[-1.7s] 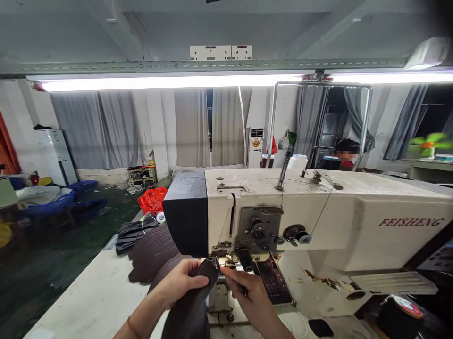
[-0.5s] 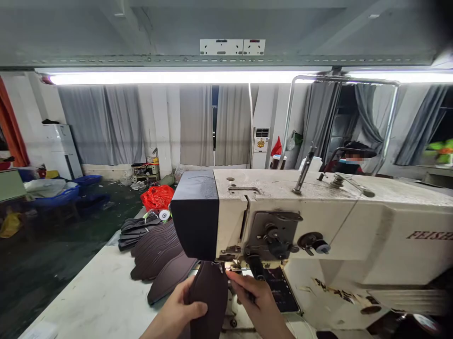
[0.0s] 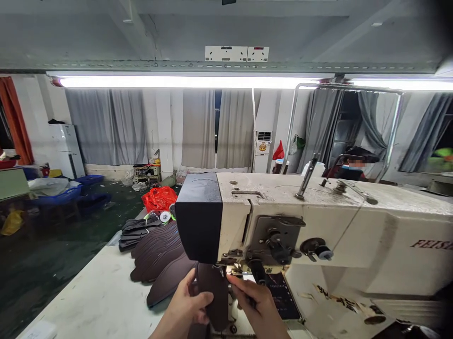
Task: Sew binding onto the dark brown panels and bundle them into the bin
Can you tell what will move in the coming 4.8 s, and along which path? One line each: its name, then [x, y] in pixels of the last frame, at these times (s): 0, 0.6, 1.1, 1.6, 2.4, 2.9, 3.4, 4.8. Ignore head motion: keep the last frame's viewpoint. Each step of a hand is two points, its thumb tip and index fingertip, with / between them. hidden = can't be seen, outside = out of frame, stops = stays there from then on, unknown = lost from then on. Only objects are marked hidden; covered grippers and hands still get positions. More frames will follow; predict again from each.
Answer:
dark brown fabric panel: [213, 290] [210, 278] [227, 286] [174, 275] [166, 273] stops
dark brown fabric panel: hidden [195, 325] [195, 325] [195, 325] outside [210, 320] [211, 308] [220, 300]
left hand: [219, 293]/[214, 277] [217, 273]/[209, 269] [217, 267]/[215, 265] [167, 268]/[165, 253] [196, 293]/[195, 293] [215, 303]/[215, 279] [213, 317]/[214, 289] [219, 286]/[214, 276]

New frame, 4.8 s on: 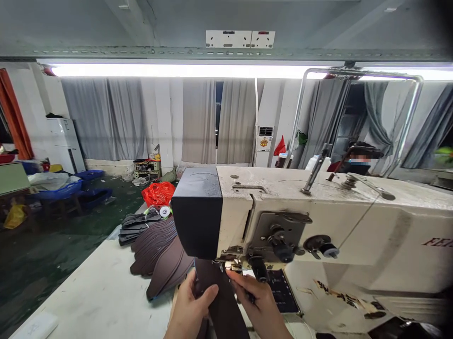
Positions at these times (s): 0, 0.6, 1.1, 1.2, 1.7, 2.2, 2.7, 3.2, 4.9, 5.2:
dark brown fabric panel: [218, 297] [214, 279] [184, 284] [178, 285] [197, 310] [216, 308] [209, 302] [210, 291] hidden [168, 259]

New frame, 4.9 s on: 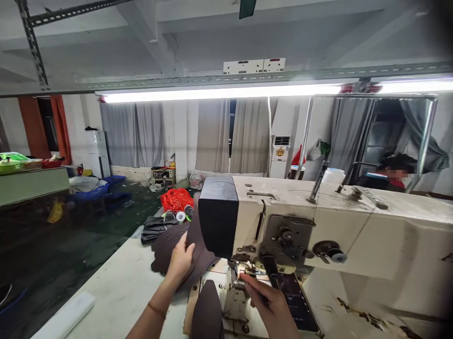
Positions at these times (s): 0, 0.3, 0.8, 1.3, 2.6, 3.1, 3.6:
dark brown fabric panel: [207, 312] [207, 312] [213, 315] [216, 303] [225, 295] [225, 287] [234, 293]

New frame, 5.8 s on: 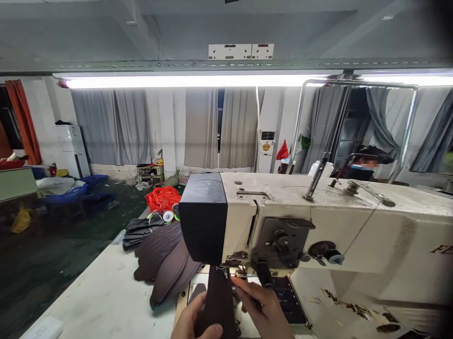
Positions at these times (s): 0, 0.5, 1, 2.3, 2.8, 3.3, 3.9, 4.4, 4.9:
dark brown fabric panel: [218, 305] [209, 301] [213, 294] [226, 291] [192, 285] [171, 281] stops
dark brown fabric panel: hidden hidden hidden [199, 327] [199, 327] [204, 326] [218, 325] [218, 318] [217, 311]
left hand: [220, 324]/[219, 295] [212, 328]/[211, 289] [220, 290]/[216, 270] [216, 249]/[215, 254] unknown

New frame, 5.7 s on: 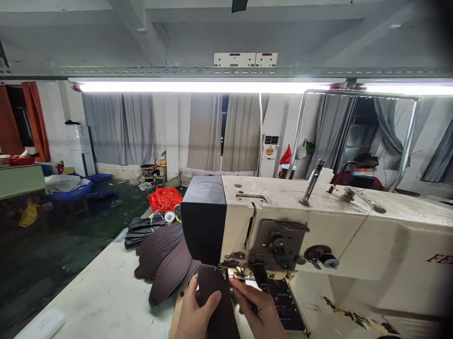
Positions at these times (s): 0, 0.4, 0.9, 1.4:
dark brown fabric panel: [217, 300] [222, 306] [218, 285] [188, 284]
left hand: [218, 288]/[209, 275] [224, 299]/[214, 283] [219, 288]/[216, 273] [219, 281]/[216, 287]

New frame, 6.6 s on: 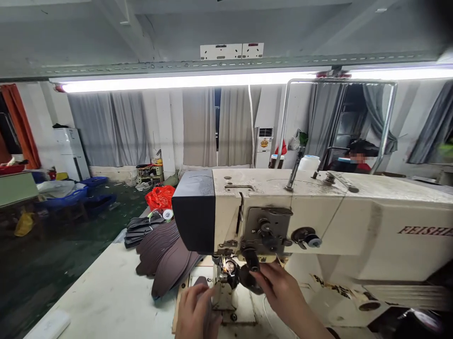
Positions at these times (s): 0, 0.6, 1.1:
left hand: [214, 308]/[217, 288] [225, 287]/[232, 277] [228, 272]/[231, 273]
right hand: [256, 272]/[253, 272] [243, 268]/[243, 276] [243, 269]/[244, 272]

